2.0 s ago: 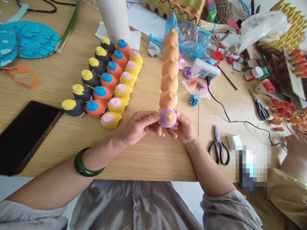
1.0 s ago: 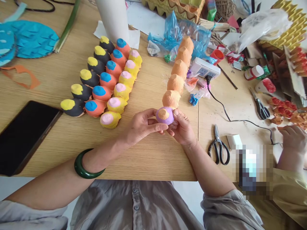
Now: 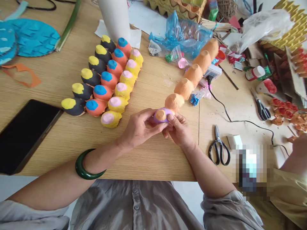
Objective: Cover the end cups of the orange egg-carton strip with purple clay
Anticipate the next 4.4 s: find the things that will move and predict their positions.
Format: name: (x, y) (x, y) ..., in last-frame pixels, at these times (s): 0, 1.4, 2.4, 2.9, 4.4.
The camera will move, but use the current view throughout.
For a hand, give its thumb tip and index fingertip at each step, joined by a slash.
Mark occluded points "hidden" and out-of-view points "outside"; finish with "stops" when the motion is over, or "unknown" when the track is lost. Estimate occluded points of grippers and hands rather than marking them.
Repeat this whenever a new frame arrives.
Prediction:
orange egg-carton strip with purple end cup: (189, 82) (198, 79) (193, 91) (198, 89) (182, 97)
left hand: (167, 126)/(163, 120) (167, 119)/(165, 127) (165, 116)/(169, 127) (165, 124)/(156, 133) (169, 130)/(172, 127)
right hand: (169, 113)/(167, 122) (167, 119)/(164, 122) (167, 125)/(164, 127) (162, 130)/(159, 127) (178, 115)/(178, 124)

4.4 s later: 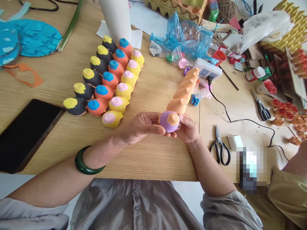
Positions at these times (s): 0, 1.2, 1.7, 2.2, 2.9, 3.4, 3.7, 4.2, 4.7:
orange egg-carton strip with purple end cup: (182, 97) (203, 96) (205, 99) (206, 103) (214, 112) (213, 105) (216, 110) (215, 101) (215, 104)
left hand: (170, 130)/(173, 126) (168, 123)/(165, 107) (169, 123)/(165, 106) (167, 116)/(164, 103) (164, 116)/(161, 102) (164, 114)/(163, 104) (164, 115)/(163, 103) (165, 117)/(164, 104) (166, 116)/(166, 105)
right hand: (179, 114)/(178, 124) (173, 111)/(173, 124) (170, 112)/(171, 127) (167, 114)/(167, 127) (163, 118)/(164, 123) (165, 115)/(166, 123) (162, 119)/(164, 124) (166, 115)/(166, 127) (167, 115)/(167, 122)

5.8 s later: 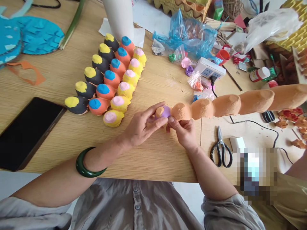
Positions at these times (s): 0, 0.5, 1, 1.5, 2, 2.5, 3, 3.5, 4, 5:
orange egg-carton strip with purple end cup: (218, 106) (216, 105) (186, 72) (179, 72) (178, 71) (169, 85) (167, 90) (165, 91) stops
left hand: (166, 118)/(166, 103) (158, 108)/(167, 100) (168, 118)/(170, 108) (167, 119)/(168, 116) (169, 120)/(167, 117) (163, 111)/(165, 109) (158, 108)/(158, 111) (152, 100)/(161, 104) (150, 104)/(159, 105) (150, 105)/(159, 105)
right hand: (168, 117)/(168, 123) (171, 122)/(169, 123) (174, 113)/(170, 113) (169, 115)/(169, 114) (167, 117)/(169, 115) (176, 108)/(176, 106) (185, 101)/(179, 107) (181, 104)/(177, 109) (181, 105)/(174, 111) (178, 107)/(174, 112)

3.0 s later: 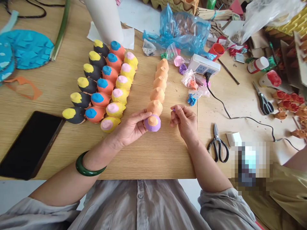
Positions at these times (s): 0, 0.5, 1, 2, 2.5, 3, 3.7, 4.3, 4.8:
small piece of purple clay: (174, 111) (171, 110) (170, 112) stops
left hand: (152, 112)/(152, 114) (145, 103)/(154, 107) (145, 107)/(153, 108) (145, 108)/(152, 108) (147, 107)/(151, 109) (149, 108)/(149, 113) (151, 111)/(148, 115) (155, 111)/(151, 119) (148, 114)/(148, 120)
right hand: (176, 104)/(172, 109) (172, 107)/(170, 111) (172, 108)/(168, 113) (169, 110)/(167, 114) (167, 112)/(167, 112) (167, 112)/(167, 115) (168, 112)/(169, 110) (168, 110)/(168, 110) (169, 112)/(167, 112)

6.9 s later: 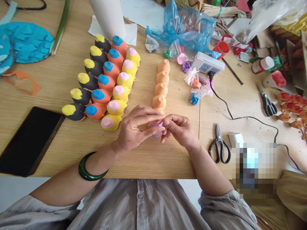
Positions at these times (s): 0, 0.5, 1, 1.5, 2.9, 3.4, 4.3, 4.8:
left hand: (163, 124)/(166, 120) (162, 120)/(160, 123) (167, 128)/(163, 123) (161, 121)/(160, 123) (162, 123)/(163, 118) (160, 119)/(161, 120) (161, 120)/(163, 115) (160, 120)/(162, 118)
right hand: (163, 121)/(161, 127) (165, 118)/(164, 119) (163, 120)/(163, 120) (161, 121)/(162, 116) (163, 118)/(165, 121) stops

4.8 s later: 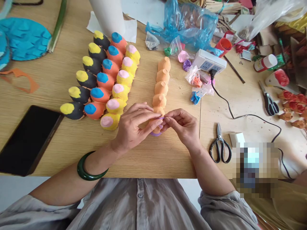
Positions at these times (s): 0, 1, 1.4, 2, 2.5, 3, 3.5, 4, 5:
small piece of purple clay: (162, 118) (165, 116) (160, 119) (162, 117) (162, 117) (161, 116) (162, 115) (162, 114) (167, 109)
left hand: (160, 119)/(162, 117) (159, 118)/(163, 119) (162, 121)/(164, 117) (160, 119)/(163, 117) (160, 118)/(163, 120) (160, 118)/(164, 115) (158, 117)/(163, 114) (155, 110)/(157, 102) (155, 113)/(159, 102)
right hand: (164, 118)/(165, 118) (165, 116)/(163, 115) (164, 117)/(165, 119) (165, 117)/(166, 118) (163, 119)/(163, 116) (166, 114)/(167, 117) (165, 115)/(167, 116) (168, 111)/(169, 115) (173, 113)/(173, 112)

